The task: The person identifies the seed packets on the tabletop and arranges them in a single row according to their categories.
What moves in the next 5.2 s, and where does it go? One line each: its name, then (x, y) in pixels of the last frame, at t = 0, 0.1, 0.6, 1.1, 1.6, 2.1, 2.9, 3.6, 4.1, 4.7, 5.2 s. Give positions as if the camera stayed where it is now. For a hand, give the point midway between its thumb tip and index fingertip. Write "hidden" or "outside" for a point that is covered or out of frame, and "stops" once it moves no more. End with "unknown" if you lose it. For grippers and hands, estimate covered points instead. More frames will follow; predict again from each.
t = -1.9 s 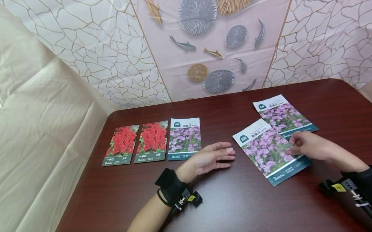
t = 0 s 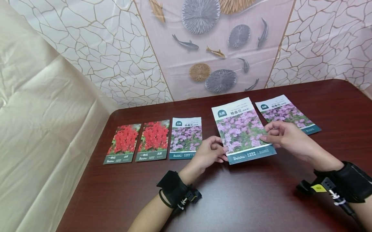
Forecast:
purple flower seed packet: (242, 131) (239, 129) (235, 129) (229, 128) (227, 131) (225, 133) stops
left hand: (230, 146) (227, 143) (220, 138) (208, 132) (203, 128) (202, 128) (207, 132) (221, 165) (223, 167) (223, 166) (219, 159)
right hand: (264, 135) (263, 135) (258, 136) (251, 134) (247, 136) (244, 138) (245, 141) (243, 149) (240, 155) (240, 155) (250, 145)

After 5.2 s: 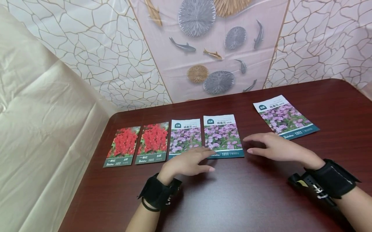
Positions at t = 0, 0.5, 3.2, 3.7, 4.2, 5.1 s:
left hand: (218, 160) (212, 154) (205, 146) (205, 146) unknown
right hand: (249, 145) (277, 122) unknown

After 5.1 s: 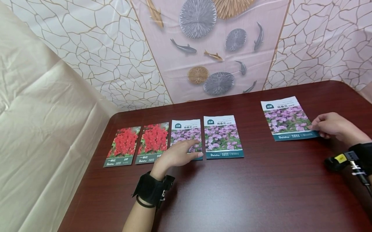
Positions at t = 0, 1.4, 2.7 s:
purple flower seed packet: (288, 119) (264, 127) hidden
right hand: (313, 128) (287, 134) unknown

